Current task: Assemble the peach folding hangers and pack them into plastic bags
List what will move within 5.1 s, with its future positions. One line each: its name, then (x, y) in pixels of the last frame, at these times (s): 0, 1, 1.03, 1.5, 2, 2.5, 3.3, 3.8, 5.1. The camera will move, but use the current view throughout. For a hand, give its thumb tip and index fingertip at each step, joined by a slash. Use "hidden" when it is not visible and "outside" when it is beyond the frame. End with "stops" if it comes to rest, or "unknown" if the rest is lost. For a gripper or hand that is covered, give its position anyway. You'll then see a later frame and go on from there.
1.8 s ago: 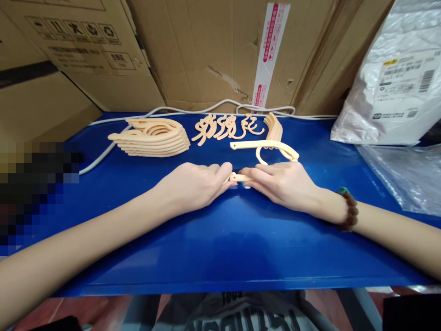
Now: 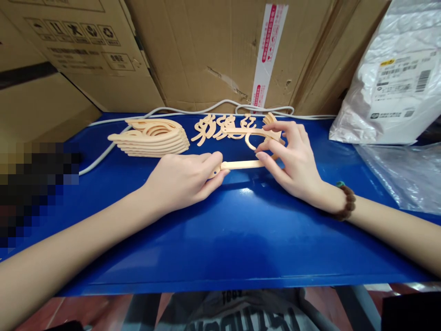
peach folding hanger: (255, 147) (256, 165) (256, 164) (256, 155) (256, 157) (249, 168) (228, 174) (225, 170) (233, 174)
small peach hanger extension clip: (214, 171) (217, 159) (221, 158) (238, 162) (242, 174) (235, 181) (231, 163) (226, 153) hidden
small peach hanger extension clip: (200, 131) (200, 131) (200, 131) (200, 131) (200, 131) (200, 131) (200, 131) (200, 131) (258, 163)
left hand: (225, 169)/(212, 170) (220, 185)/(223, 189) (221, 182)/(224, 186) (215, 166)/(223, 167) (224, 172)/(223, 169) (222, 168)/(222, 158) (229, 168)/(235, 161) (216, 119)/(214, 113) (257, 163)/(247, 170)
right hand: (258, 155)/(257, 153) (260, 153)/(253, 156) (260, 153)/(253, 156) (258, 151)/(255, 148) (257, 153)/(254, 151) (254, 166)/(245, 164) (247, 175)/(250, 171) (244, 198)/(246, 183) (250, 178)/(252, 161)

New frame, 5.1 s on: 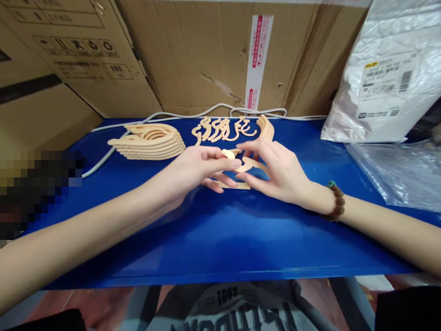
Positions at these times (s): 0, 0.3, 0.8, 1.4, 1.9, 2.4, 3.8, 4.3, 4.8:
peach folding hanger: (222, 175) (222, 175) (221, 171) (226, 167) (226, 166) (227, 167) (231, 174) (232, 177) (227, 181)
small peach hanger extension clip: (243, 162) (237, 159) (256, 164) (256, 169) (256, 167) (259, 170) (262, 183) (263, 189) (265, 196)
left hand: (244, 162)/(235, 169) (245, 171)/(232, 172) (235, 194)/(229, 184) (238, 180)/(231, 181) (237, 177)/(229, 179) (236, 180)/(231, 179) (237, 187)/(236, 189) (236, 187)/(236, 191) (228, 175)/(231, 165)
right hand: (238, 177)/(241, 161) (243, 172)/(251, 172) (259, 167)/(267, 176) (257, 170)/(266, 179) (259, 167)/(268, 182) (253, 176)/(263, 181) (253, 184)/(270, 185) (254, 192)/(272, 192) (253, 211)/(262, 192)

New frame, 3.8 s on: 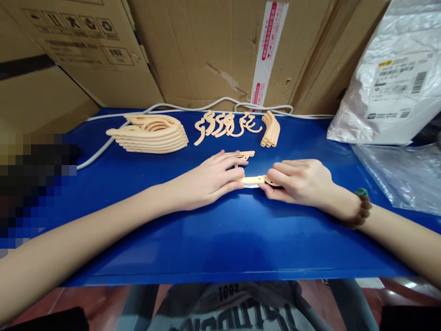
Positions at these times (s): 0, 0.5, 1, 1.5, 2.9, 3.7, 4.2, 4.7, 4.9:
peach folding hanger: (238, 171) (240, 174) (234, 178) (231, 175) (230, 182) (242, 182) (213, 134) (139, 114) (147, 118)
small peach hanger extension clip: (271, 182) (273, 188) (275, 196) (246, 175) (236, 192) hidden hidden hidden hidden
left hand: (243, 185)/(242, 186) (244, 185)/(241, 189) (234, 172)/(237, 162) (231, 169)/(235, 162) (231, 168)/(241, 168) (239, 198)/(249, 160) (208, 156)/(216, 103) (132, 127)/(137, 93) (146, 129)/(143, 96)
right hand: (261, 182)/(277, 183) (261, 191)/(279, 191) (260, 210)/(269, 191) (260, 200)/(265, 175) (262, 183)/(259, 177) (261, 199)/(247, 173) (266, 179)/(255, 160) (262, 182)/(253, 170) (261, 182)/(253, 170)

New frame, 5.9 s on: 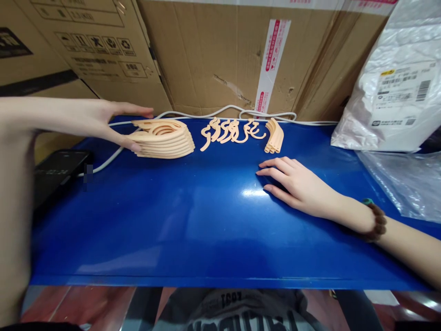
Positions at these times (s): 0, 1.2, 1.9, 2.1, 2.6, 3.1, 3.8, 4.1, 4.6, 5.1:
curved peach hanger arm: hidden hidden hidden hidden (278, 137) (283, 135) (240, 190) (241, 191) (221, 187) (221, 176)
curved peach hanger arm: hidden hidden hidden hidden (278, 131) (287, 132) (259, 167) (268, 167) (258, 190) (258, 190)
peach hanger hook: (245, 134) (245, 134) (245, 134) (245, 134) (245, 134) (245, 134) (245, 134) (245, 134) (242, 134) (256, 145)
left hand: (144, 144)/(148, 109) (139, 141)/(148, 114) (208, 131)/(208, 108) (236, 180)/(242, 159) (237, 184)/(241, 165) (237, 184)/(241, 165) (235, 180)/(247, 165) (237, 177)/(239, 172) (240, 183)/(238, 174) (225, 178)/(232, 169)
right hand: (265, 188)/(257, 176) (266, 187)/(257, 176) (266, 188)/(257, 176) (265, 189)/(257, 178) (270, 130)/(286, 122) (280, 130)/(283, 123) (253, 167)/(247, 155) (262, 169)/(259, 158) (249, 130)/(248, 137) (254, 142)/(250, 140)

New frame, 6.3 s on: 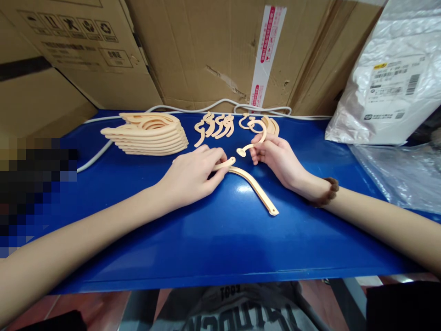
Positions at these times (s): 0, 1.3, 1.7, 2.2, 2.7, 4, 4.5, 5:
curved peach hanger arm: (214, 168) (210, 162) (206, 160) (201, 138) (209, 162) (202, 162) (202, 163) (199, 170)
peach hanger hook: (258, 138) (253, 141) (252, 144) (240, 157) (254, 140) (254, 143) (255, 143) (240, 139)
left hand: (231, 165)/(221, 169) (231, 165)/(231, 165) (234, 171)/(234, 166) (221, 144)/(223, 141) (231, 164)/(232, 164) (228, 169)/(232, 165) (227, 170)/(231, 167) (230, 165)/(232, 157)
right hand: (254, 146)/(252, 144) (251, 148)/(248, 138) (250, 151)/(245, 138) (239, 162)/(233, 147) (245, 150)/(246, 134) (244, 153)/(245, 132) (242, 154)/(244, 135) (236, 180)/(241, 167)

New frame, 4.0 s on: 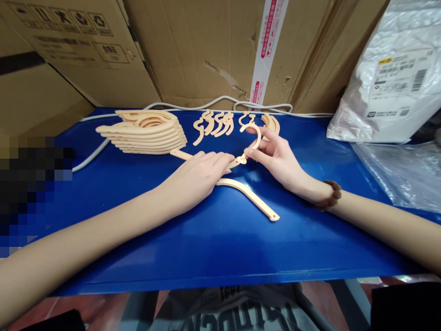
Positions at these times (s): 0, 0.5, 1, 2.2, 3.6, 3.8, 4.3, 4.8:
curved peach hanger arm: (201, 161) (200, 161) (198, 168) (219, 177) (213, 173) (213, 173) (248, 184) (257, 165)
curved peach hanger arm: (252, 195) (252, 195) (252, 195) (277, 162) (271, 167) (251, 144) (261, 138) (262, 149)
peach hanger hook: (254, 141) (255, 141) (239, 137) (250, 139) (252, 142) (243, 145) (256, 153) (264, 158)
left hand: (228, 168)/(232, 164) (227, 168)/(230, 165) (230, 163)/(231, 156) (250, 155)/(251, 157) (252, 168)/(244, 174) (253, 172)/(232, 181) (254, 187)/(244, 179) (230, 161)/(219, 140)
right hand: (243, 152)/(245, 130) (242, 152)/(244, 133) (236, 180)/(241, 166) (254, 169)/(254, 165) (256, 171)/(257, 168) (260, 166)/(264, 147) (268, 163)/(267, 167) (279, 159)/(271, 159)

